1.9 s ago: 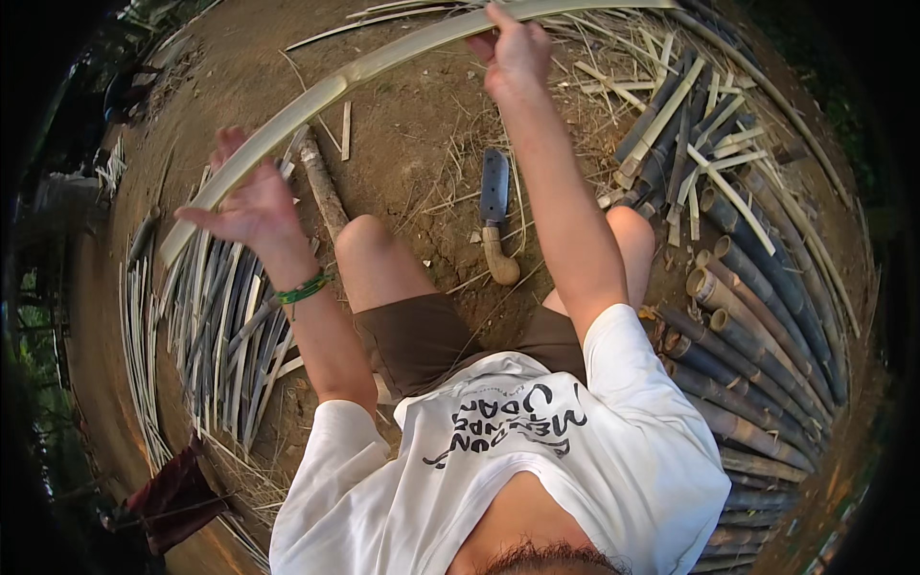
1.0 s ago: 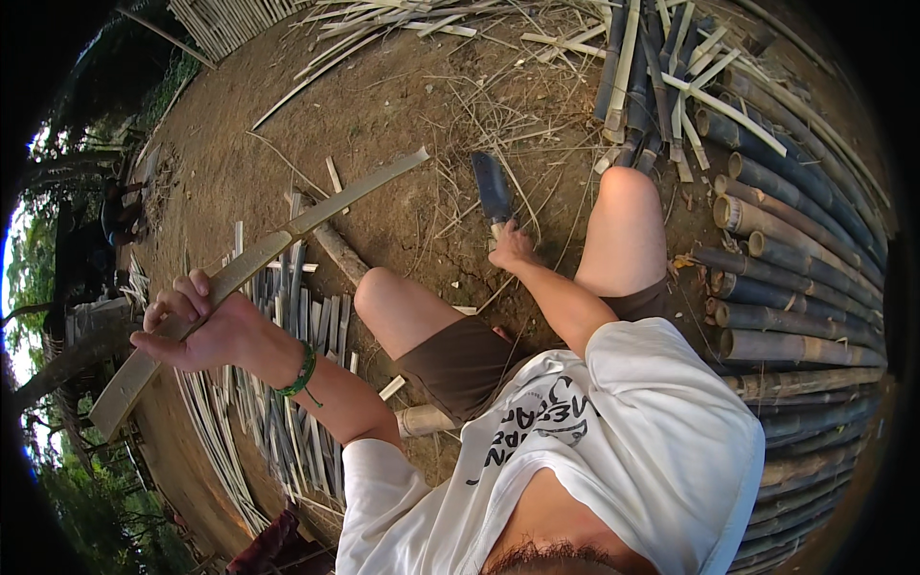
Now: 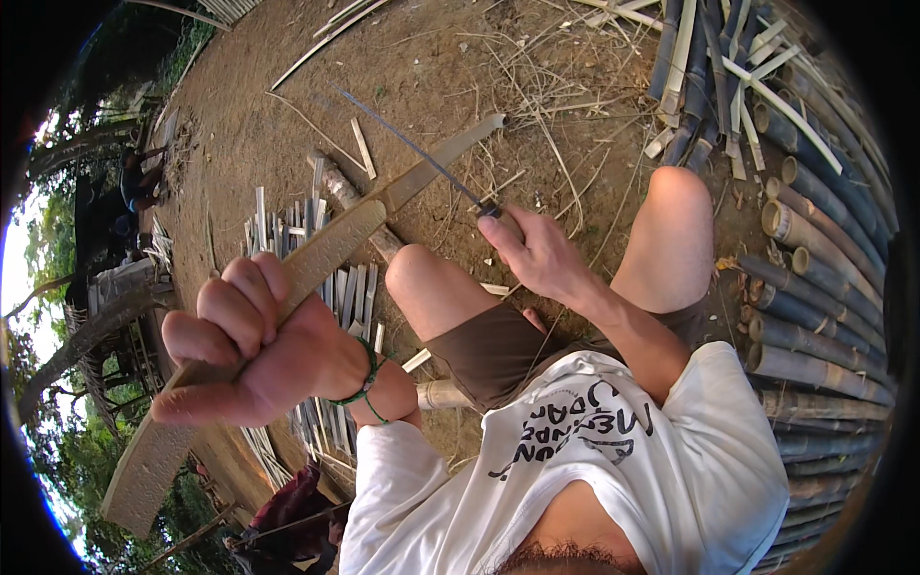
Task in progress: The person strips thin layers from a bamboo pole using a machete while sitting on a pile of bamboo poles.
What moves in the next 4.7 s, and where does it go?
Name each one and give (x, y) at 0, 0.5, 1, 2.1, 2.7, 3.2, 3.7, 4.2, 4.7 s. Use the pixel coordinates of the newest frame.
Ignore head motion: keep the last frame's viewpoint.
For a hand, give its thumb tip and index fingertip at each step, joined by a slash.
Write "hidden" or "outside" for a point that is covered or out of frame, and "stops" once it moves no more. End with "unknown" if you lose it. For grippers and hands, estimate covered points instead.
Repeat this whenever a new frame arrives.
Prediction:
bamboo strip with dark outer skin: (382, 203) (385, 194) (353, 184) (360, 155) (310, 170) (359, 150) (346, 148) (308, 153) (292, 180)
machete with wooden handle: (443, 172) (369, 217) (420, 172) (528, 126) (379, 184) (472, 144) (476, 134) (449, 149) (457, 160)
left hand: (159, 430)/(231, 360) (192, 463)/(241, 377) (116, 374)/(193, 331) (110, 302)/(183, 277) (117, 390)/(162, 264) (116, 388)/(162, 257) (112, 365)/(162, 246) (87, 342)/(140, 240) (71, 367)/(109, 269)
right hand: (476, 240)/(498, 239) (462, 274)/(480, 255) (477, 219)/(494, 220) (538, 150)/(550, 174) (438, 234)/(464, 240) (489, 192)/(504, 208) (492, 175)/(504, 207) (481, 191)/(491, 200) (484, 200)/(500, 221)

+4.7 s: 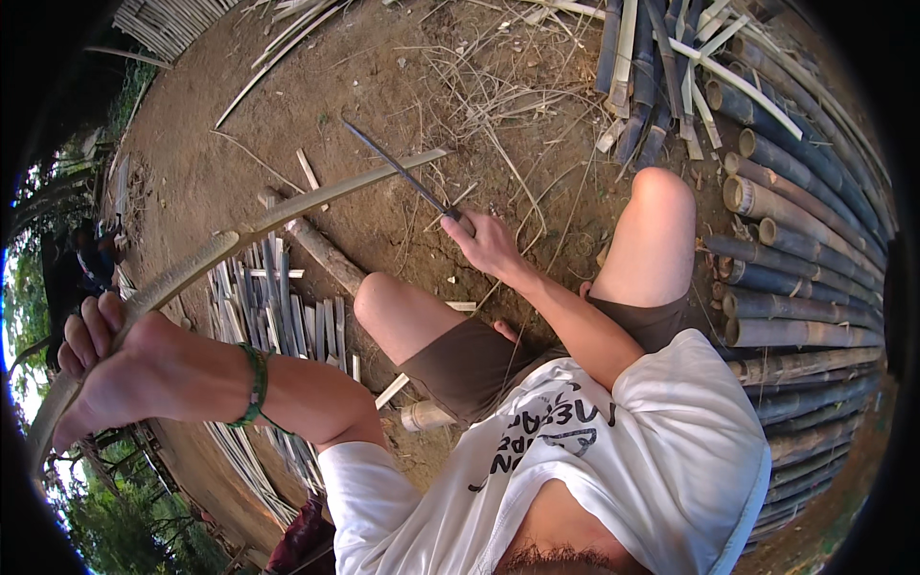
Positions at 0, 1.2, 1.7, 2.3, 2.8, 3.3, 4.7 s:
bamboo strip with dark outer skin: (247, 233) (265, 179) (245, 277) (224, 240) (214, 259) (226, 252) (254, 264)
machete with wooden handle: (417, 185) (487, 162) (480, 217) (467, 184) (430, 201) (461, 178) (464, 186)
left hand: (69, 462)/(81, 355) (44, 377)/(81, 275) (49, 439)/(70, 377) (54, 420)/(75, 345) (67, 427)/(84, 362) (75, 412)/(93, 356) (81, 432)/(105, 396)
right hand: (448, 220)/(466, 238) (494, 181)/(508, 214) (487, 233)/(499, 253) (477, 209)/(492, 235) (450, 223)/(471, 242) (470, 196)/(486, 223) (482, 200)/(502, 222)

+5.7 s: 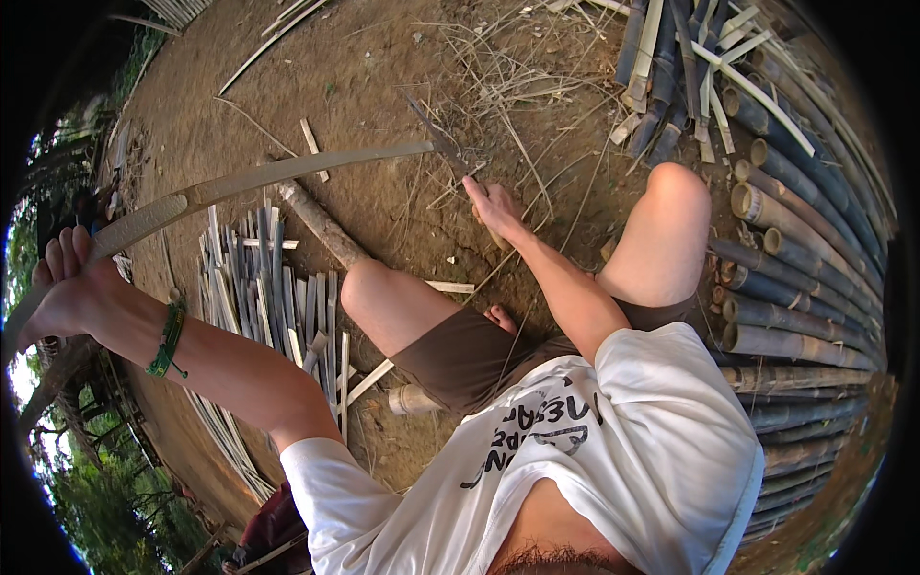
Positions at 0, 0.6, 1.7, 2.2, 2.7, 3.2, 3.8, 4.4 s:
bamboo strip with dark outer skin: (198, 196) (198, 181) (201, 191) (201, 182) (193, 191) (199, 194) (200, 166) (200, 188)
machete with wooden handle: (453, 158) (464, 144) (464, 154) (459, 178) (456, 175) (453, 169) (466, 166) (465, 168)
right hand: (466, 180)/(478, 208) (487, 171)/(506, 193) (483, 179)/(496, 205) (472, 197)/(491, 220) (473, 199)/(493, 223) (462, 191)/(481, 217) (473, 186)/(492, 216) (482, 185)/(481, 212)

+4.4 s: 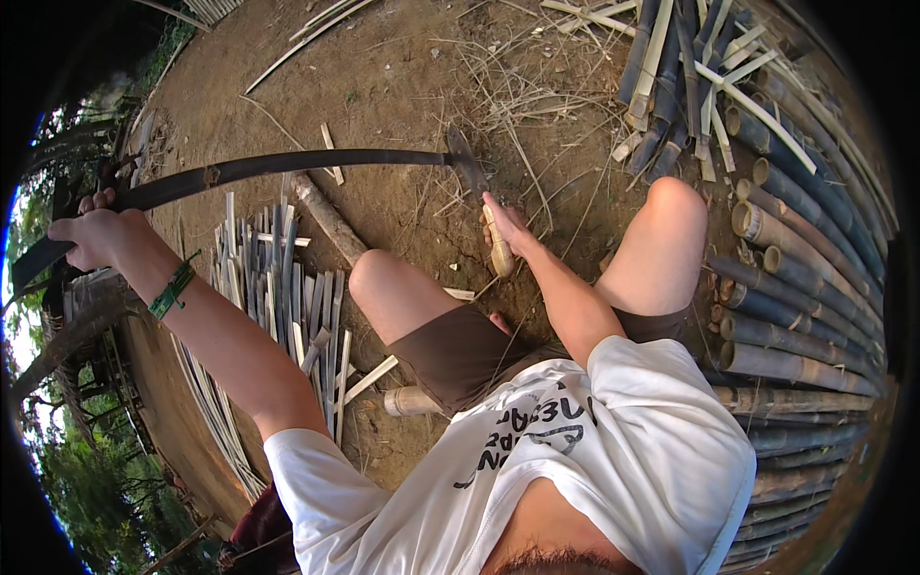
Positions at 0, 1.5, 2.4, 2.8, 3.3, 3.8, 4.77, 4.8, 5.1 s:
bamboo strip with dark outer skin: (223, 172) (301, 262) (310, 303) (318, 308) (328, 328) (330, 316) (228, 197) (222, 192) (319, 54)
machete with wooden handle: (471, 175) (457, 192) (451, 222) (456, 217) (437, 237) (449, 212) (299, 132) (293, 131) outside
left hand: (57, 230)/(72, 229) (170, 347)/(185, 336) (201, 393)/(212, 377) (216, 401)/(227, 384) (242, 417)/(249, 405) (234, 415)/(244, 395) (24, 267)/(50, 197) unknown
right hand: (486, 192)/(485, 218) (472, 197)/(469, 222) (464, 228)/(465, 251) (470, 226)/(469, 248) (455, 240)/(459, 265) (465, 216)/(470, 238) (328, 196)/(343, 171) (327, 190)/(344, 164) (316, 51)/(341, 37)

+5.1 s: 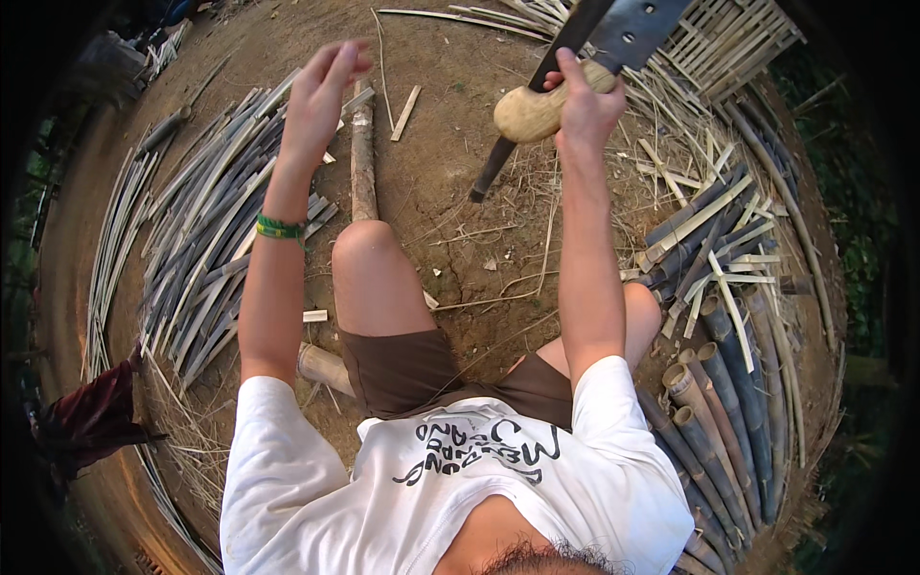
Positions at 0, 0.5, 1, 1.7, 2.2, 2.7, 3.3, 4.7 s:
bamboo strip with dark outer skin: (558, 55) (534, 73) (540, 82) (620, 137) (685, 154) (358, 117) hidden hidden
machete with wooden handle: (618, 46) (660, 84) (615, 121) (640, 137) (706, 202) (557, 245) (535, 251) (557, 234)
left hand: (345, 46)/(365, 46) (406, 131)/(358, 65) (394, 181)/(397, 181) (539, 249)/(523, 225) (645, 208)/(631, 186) (341, 265)/(324, 249) (142, 307)/(116, 288) (557, 244)/(566, 223)
right hand: (564, 52)/(577, 61) (629, 59)/(633, 69) (595, 124)/(597, 131) (654, 185)/(654, 184) (711, 243)/(713, 237) (555, 244)/(555, 244) (503, 263)/(510, 263) (578, 224)/(580, 225)

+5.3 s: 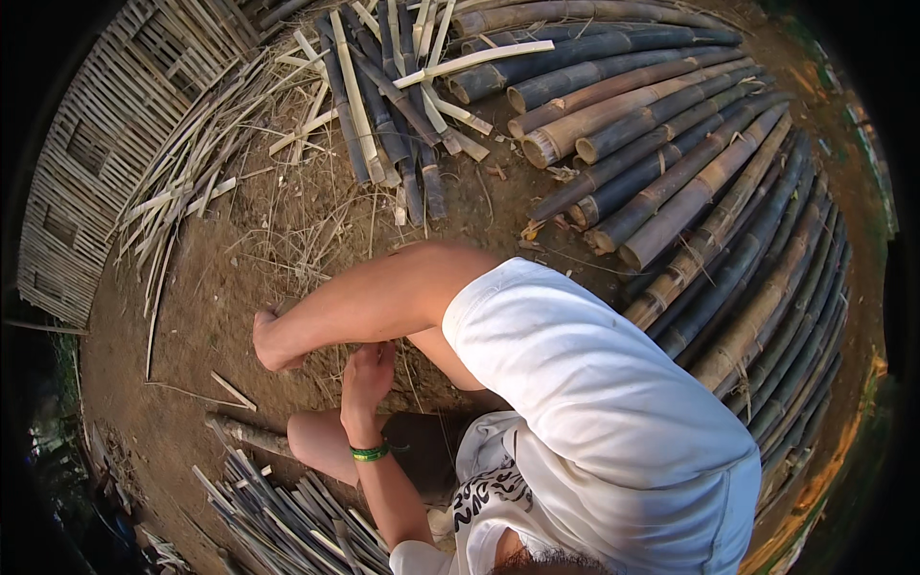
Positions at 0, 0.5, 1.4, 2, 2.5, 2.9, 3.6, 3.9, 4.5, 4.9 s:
machete with wooden handle: (350, 279) (357, 271) (424, 279) (424, 279) (424, 279) (424, 279) (319, 171) (225, 187) (292, 359) (222, 457)
bamboo strip with pale inner face: (354, 93) (354, 93) (352, 91) (308, 88) (178, 258) (176, 368) (164, 478) (157, 509) (150, 490) (153, 519)
left hand: (389, 345)/(382, 331) (444, 289)/(438, 279) (367, 170)/(372, 189) (280, 176)/(280, 180) (135, 497)/(134, 486) (192, 551)/(189, 545) outside unknown
right hand: (307, 345)/(300, 338) (366, 249)/(358, 245) (488, 292)/(491, 258) (491, 285)/(487, 259) (498, 288)/(492, 261) (502, 268)/(500, 248) (377, 191)/(365, 166) (267, 270)/(248, 247) (324, 421)/(324, 392) (257, 504)/(254, 470)

